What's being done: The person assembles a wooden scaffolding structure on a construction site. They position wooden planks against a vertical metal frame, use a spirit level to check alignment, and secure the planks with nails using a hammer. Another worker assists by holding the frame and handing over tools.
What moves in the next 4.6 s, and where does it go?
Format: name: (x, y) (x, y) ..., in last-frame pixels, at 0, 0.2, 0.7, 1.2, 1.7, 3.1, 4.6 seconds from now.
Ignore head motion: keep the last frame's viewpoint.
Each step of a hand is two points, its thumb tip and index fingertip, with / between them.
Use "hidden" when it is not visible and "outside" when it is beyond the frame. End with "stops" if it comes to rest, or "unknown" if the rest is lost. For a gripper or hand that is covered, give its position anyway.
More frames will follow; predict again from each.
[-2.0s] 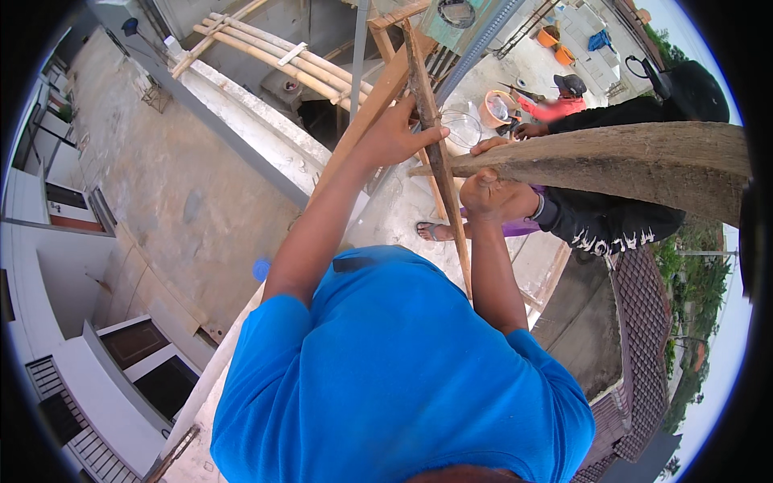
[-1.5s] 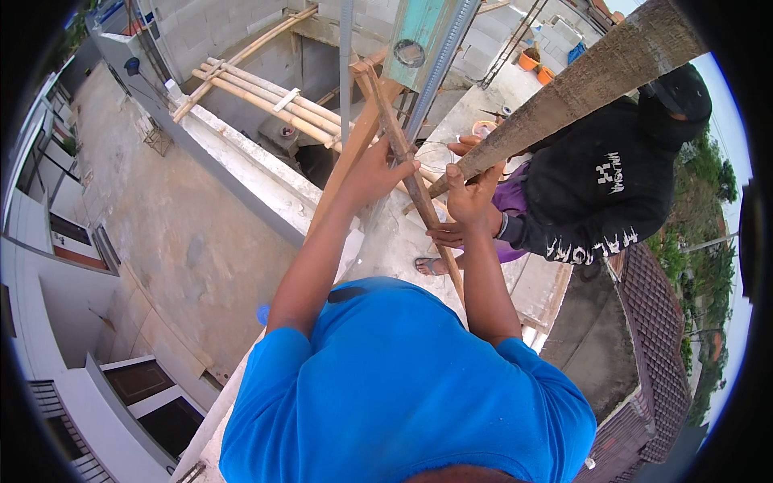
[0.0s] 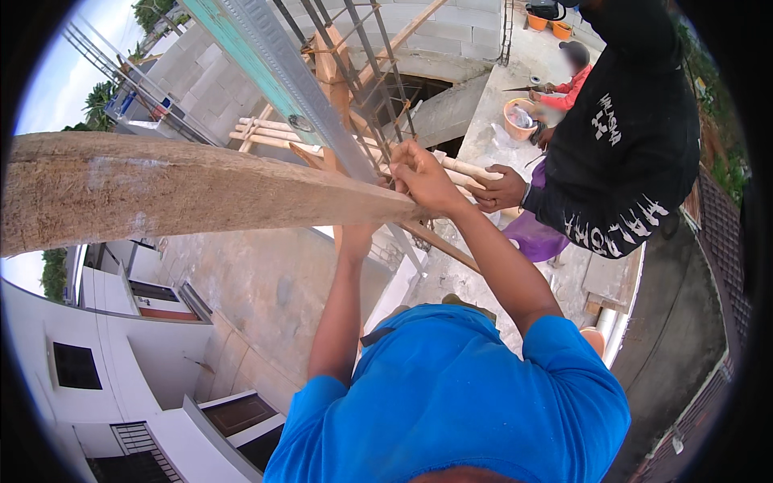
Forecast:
long weathered wooden plank: (242, 193) (254, 244) (297, 340) (277, 314) (258, 292) (309, 64) (414, 101)
left hand: (386, 217)/(376, 188) (405, 248)/(380, 206) (426, 282)/(363, 228) (401, 268)/(375, 234) (396, 251)/(379, 234) (395, 173)/(367, 160) (363, 207)/(357, 203)
right hand: (390, 169)/(391, 164) (389, 176)/(389, 171) (427, 228)/(404, 206) (420, 249)/(415, 232) (398, 212)/(406, 213) (373, 202)/(373, 196) (388, 224)/(408, 208)

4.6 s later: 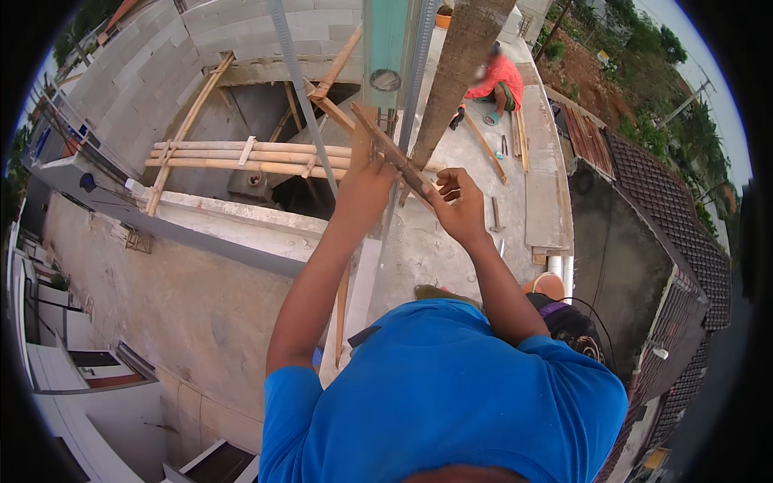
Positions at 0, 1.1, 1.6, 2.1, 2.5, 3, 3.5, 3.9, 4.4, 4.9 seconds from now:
long weathered wooden plank: (449, 82) (463, 63) (435, 47) (365, 73) (398, 123) (407, 138) (436, 107) (431, 113) (426, 117) (416, 107)
left hand: (396, 180)/(387, 176) (389, 168)/(391, 155) (404, 138)/(401, 118) (426, 164)/(392, 136) (425, 155)/(374, 141) (426, 164)/(381, 153) (421, 158)/(397, 151) (425, 156)/(402, 148) (424, 154)/(397, 148) (432, 154)/(403, 146)
right hand: (426, 192)/(440, 175) (408, 165)/(424, 145) (403, 169)/(422, 142) (401, 177)/(419, 143) (398, 186)/(415, 146) (401, 188)/(414, 149) (439, 155)/(431, 128) (421, 131)/(415, 129) (431, 158)/(426, 156) (423, 173)/(428, 163)

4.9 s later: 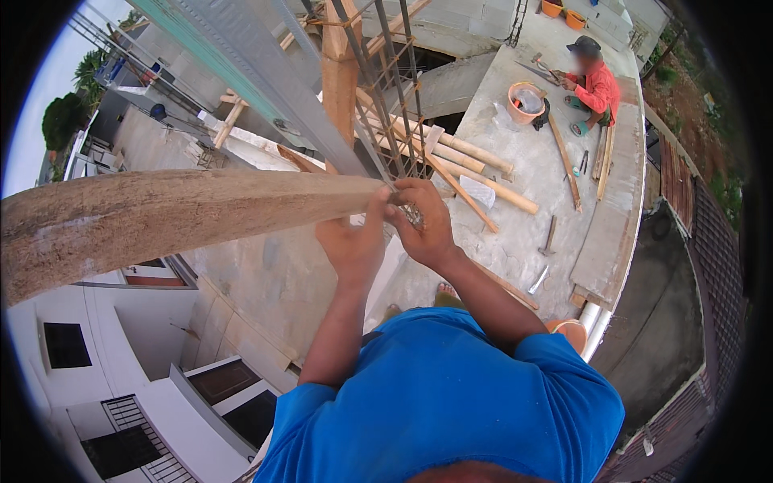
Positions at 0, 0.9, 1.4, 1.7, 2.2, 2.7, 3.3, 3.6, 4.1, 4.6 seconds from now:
long weathered wooden plank: (230, 208) hidden hidden hidden hidden hidden (280, 190) stops
left hand: (389, 196)/(360, 178) (369, 229)/(338, 202) (355, 230)/(329, 206) (352, 234)/(327, 212) (352, 225)/(322, 201) (354, 220)/(316, 188) (366, 242)/(333, 208) (385, 238)/(350, 197) (385, 217)/(318, 194) (381, 210)/(308, 199)
right hand: (390, 210)/(399, 200) (394, 212)/(426, 188) (395, 209)/(433, 179) (395, 208)/(435, 176) (398, 207)/(439, 173) (397, 210)/(439, 174) (466, 255)/(491, 237) (464, 289)/(477, 277) (470, 319)/(476, 312) (485, 367)/(487, 370)

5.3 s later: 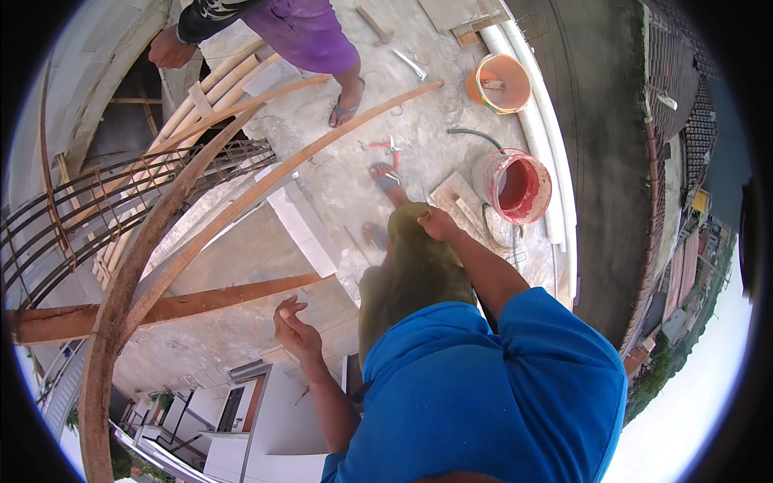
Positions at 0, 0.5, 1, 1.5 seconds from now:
left hand: (285, 310)/(286, 295) (364, 359)/(358, 346) (363, 322)/(363, 311) (392, 303)/(383, 291)
right hand: (417, 219)/(422, 214) (442, 225)/(445, 219) (451, 185)/(454, 183) (456, 91)/(457, 92)

